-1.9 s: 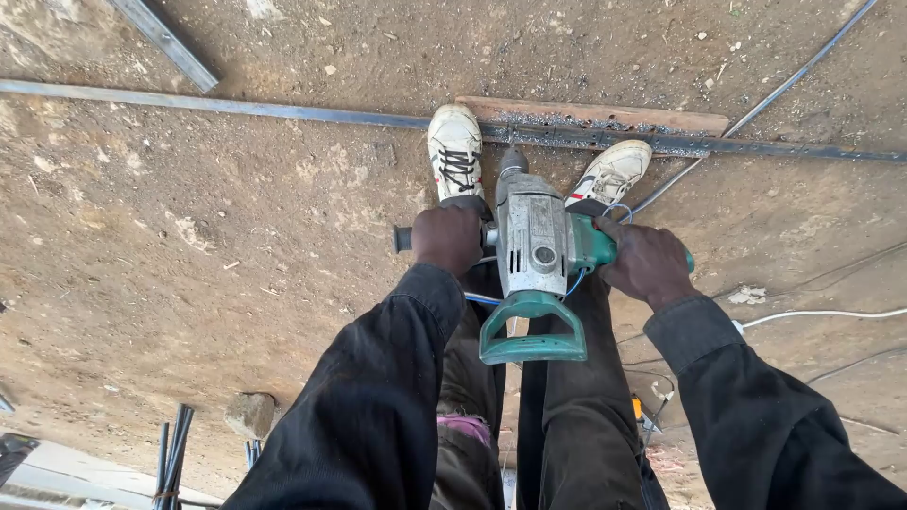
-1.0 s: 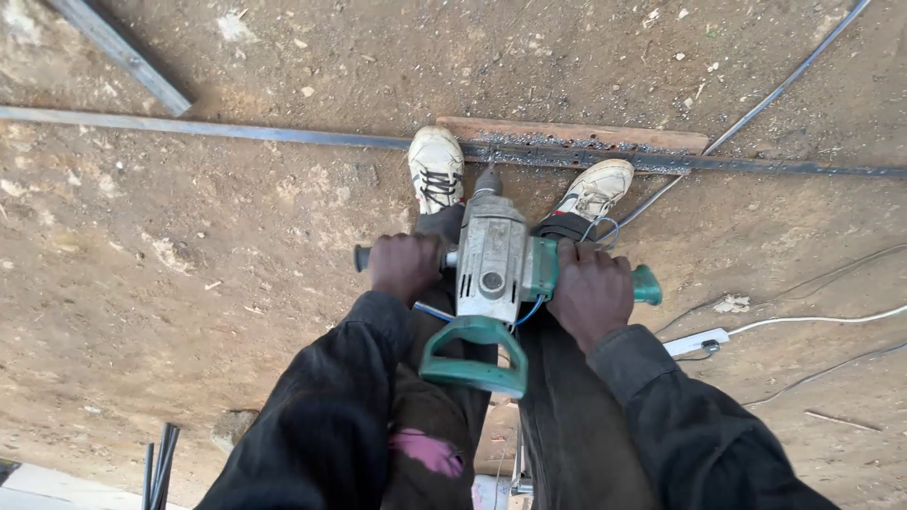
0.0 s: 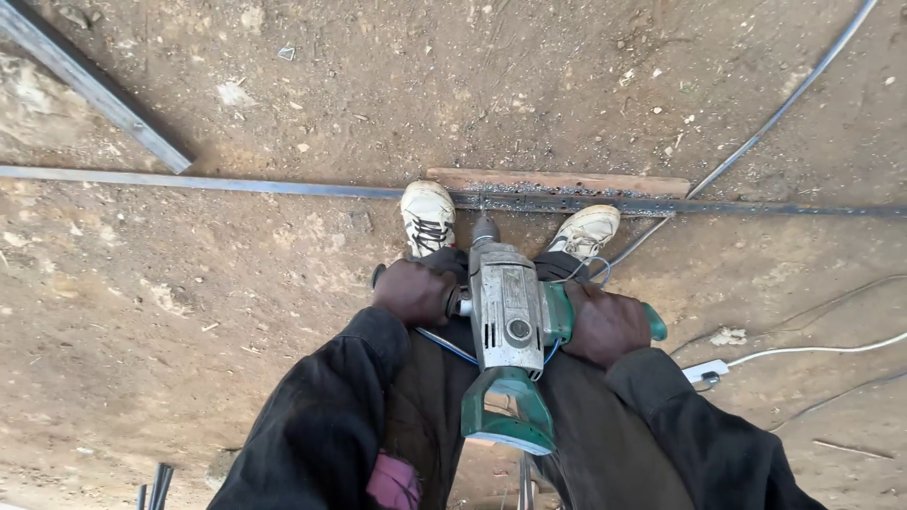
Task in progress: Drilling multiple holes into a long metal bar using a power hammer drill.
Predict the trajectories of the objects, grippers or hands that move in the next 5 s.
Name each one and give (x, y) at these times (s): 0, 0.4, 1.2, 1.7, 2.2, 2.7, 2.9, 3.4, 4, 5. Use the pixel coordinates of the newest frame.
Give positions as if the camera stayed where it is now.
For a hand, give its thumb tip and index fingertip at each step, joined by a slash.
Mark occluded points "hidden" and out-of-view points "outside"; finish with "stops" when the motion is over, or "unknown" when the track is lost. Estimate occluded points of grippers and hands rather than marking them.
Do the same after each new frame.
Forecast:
left hand: (447, 320)/(439, 290) (447, 320)/(441, 287) (449, 309)/(440, 284) (448, 312)/(442, 284) (453, 312)/(446, 283) (450, 304)/(447, 281) (449, 307)/(446, 283) (443, 300)/(439, 282) (444, 304)/(447, 282) (446, 315)/(439, 288)
right hand: (549, 326)/(566, 289) (554, 318)/(568, 287) (558, 316)/(571, 284) (563, 313)/(575, 285) (573, 318)/(576, 274) (565, 314)/(572, 274) (565, 309)/(576, 277) (564, 307)/(574, 277) (565, 307)/(571, 271) (566, 288)/(582, 294)

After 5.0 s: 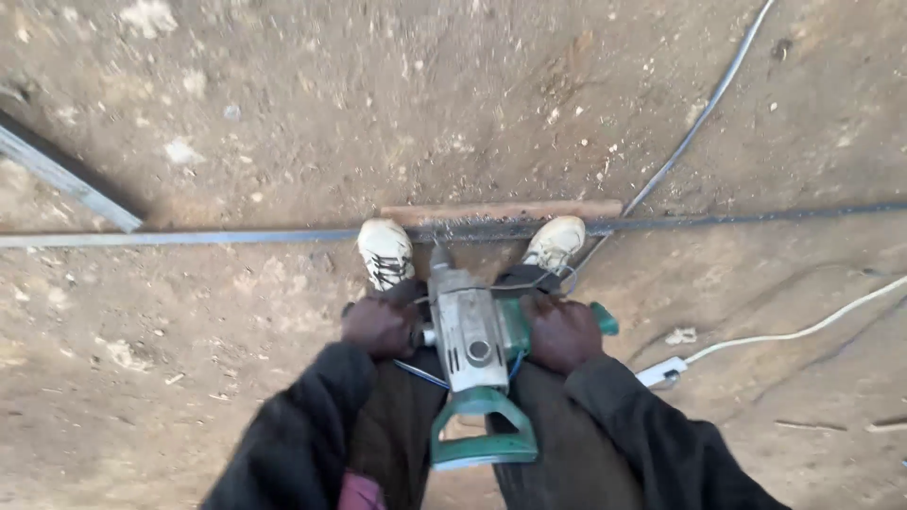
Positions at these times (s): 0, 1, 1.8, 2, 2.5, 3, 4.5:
right hand: (520, 314)/(534, 319) (522, 323)/(534, 305) (523, 325)/(532, 305) (517, 329)/(527, 309) stops

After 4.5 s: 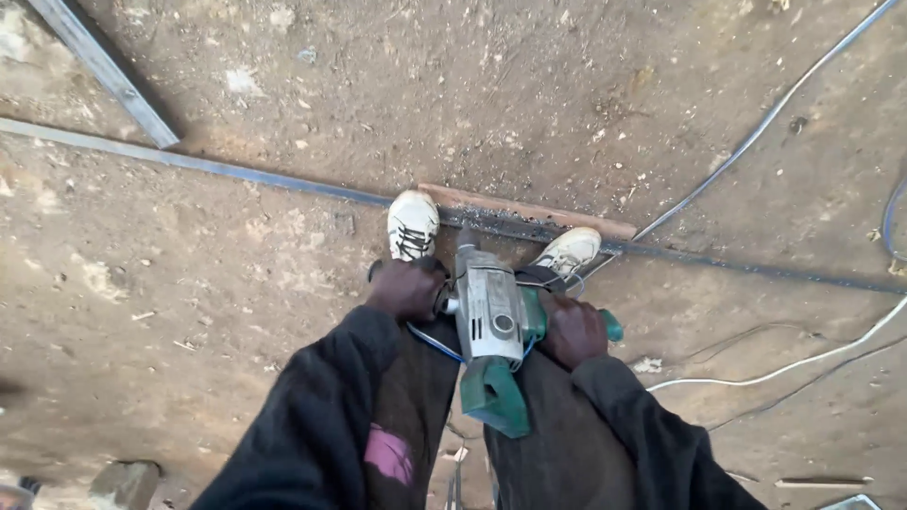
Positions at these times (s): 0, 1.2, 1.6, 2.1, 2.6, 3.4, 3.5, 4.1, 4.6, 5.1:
green and silver power hammer drill: (492, 306) (525, 318) (524, 321) (520, 322) (518, 321) (520, 320) (527, 319) (521, 319) stops
left hand: (431, 317)/(430, 289) (462, 302)/(461, 300) (472, 320)/(463, 297) (469, 319)/(460, 296) (466, 321)/(457, 295) (464, 329)/(461, 297) (469, 326)/(462, 295) (470, 319)/(463, 296) (470, 323)/(467, 295) (464, 319)/(461, 292)
right hand: (535, 322)/(540, 300) (564, 341)/(568, 306) (569, 333)/(576, 311) (569, 327)/(580, 311) (569, 327)/(580, 314) (572, 326)/(584, 314) (571, 322)/(583, 311) (572, 322)/(583, 305) (570, 319)/(583, 306) (572, 326)/(582, 309)

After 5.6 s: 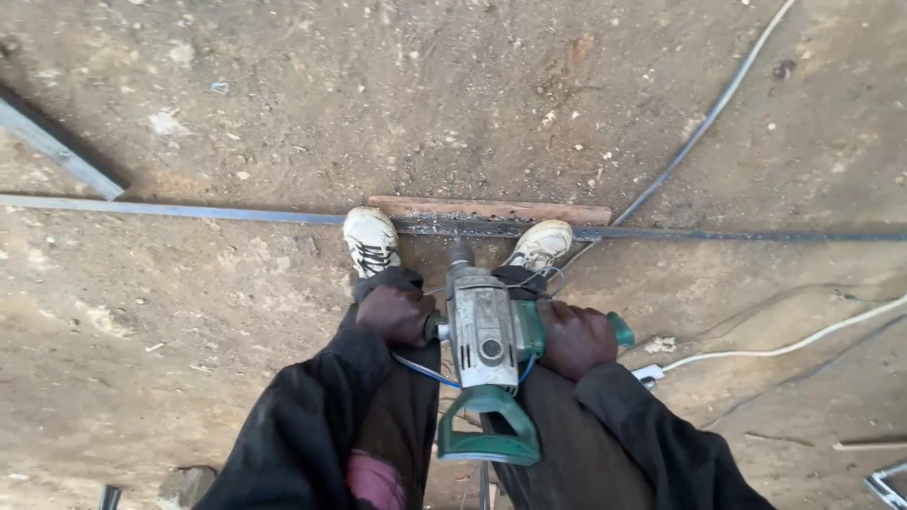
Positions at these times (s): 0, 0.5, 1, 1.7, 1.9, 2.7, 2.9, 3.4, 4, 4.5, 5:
green and silver power hammer drill: (482, 329) (483, 324) (481, 328) (458, 317) (466, 313) (476, 317) (476, 323) (478, 316) (489, 311) (499, 327) (499, 323)
left hand: (430, 335)/(423, 310) (428, 338)/(425, 305) (428, 338)/(426, 304) (420, 323)/(419, 291) (415, 311)/(417, 290) (429, 321)/(417, 299) (427, 330)/(415, 299) (424, 332)/(420, 295) (429, 313)/(422, 298) (432, 324)/(428, 315) (435, 313)/(431, 307)
right hand: (531, 330)/(544, 314) (530, 328)/(544, 314) (535, 331)/(546, 313) (531, 316)/(537, 297) (563, 296)/(557, 298) (522, 320)/(538, 314) (525, 316)/(544, 315) (523, 322)/(538, 310) (535, 327)/(543, 310) (550, 338)/(549, 311) (542, 336)/(548, 313)

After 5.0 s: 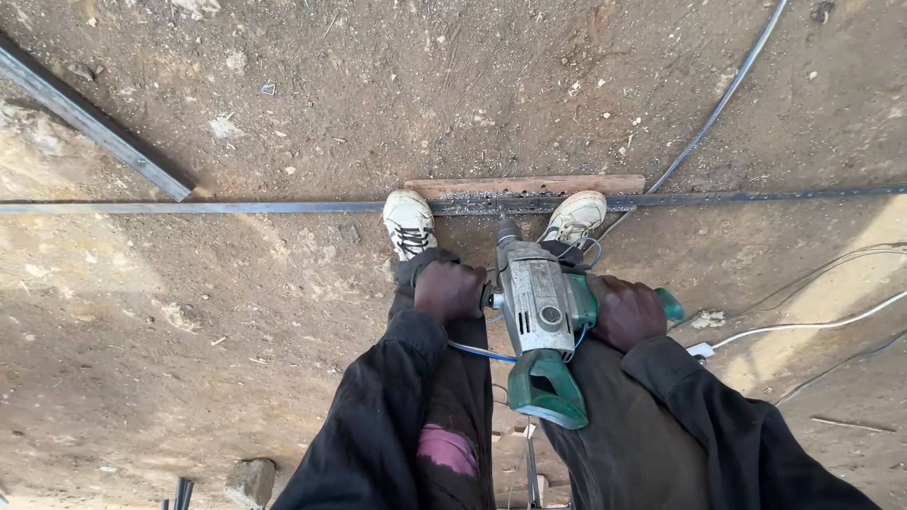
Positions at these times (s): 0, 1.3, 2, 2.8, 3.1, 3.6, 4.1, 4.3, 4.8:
left hand: (475, 291)/(471, 286) (473, 316)/(464, 288) (483, 298)/(472, 284) (480, 307)/(476, 287) (476, 307)/(473, 285) (479, 302)/(475, 286) (476, 306)/(474, 284) stops
right hand: (582, 309)/(587, 286) (582, 300)/(595, 287) (580, 292)/(595, 272) (585, 299)/(599, 269) (580, 298)/(593, 273) (580, 300)/(594, 276) (580, 305)/(588, 271) stops

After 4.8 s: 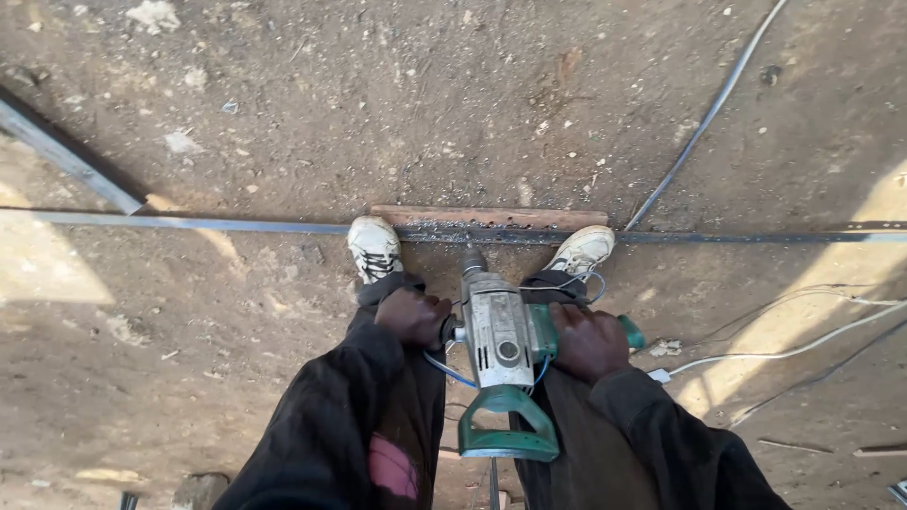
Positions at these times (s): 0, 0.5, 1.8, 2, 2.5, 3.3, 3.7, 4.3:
green and silver power hammer drill: (499, 331) (487, 335) (493, 332) (499, 331) (493, 335) (489, 329) (489, 335) (477, 414)
left hand: (429, 341)/(430, 318) (432, 345)/(430, 319) (437, 339)/(432, 316) (435, 343)/(431, 317) (433, 339)/(428, 318) (431, 343)/(427, 315) (433, 337)/(421, 324) (404, 399)/(403, 396)
right hand: (538, 340)/(545, 308) (538, 338)/(545, 307) (541, 341)/(545, 307) (542, 340)/(546, 308) (538, 338)/(544, 309) (535, 333)/(544, 310) (535, 349)/(540, 316) (642, 264)/(636, 263)

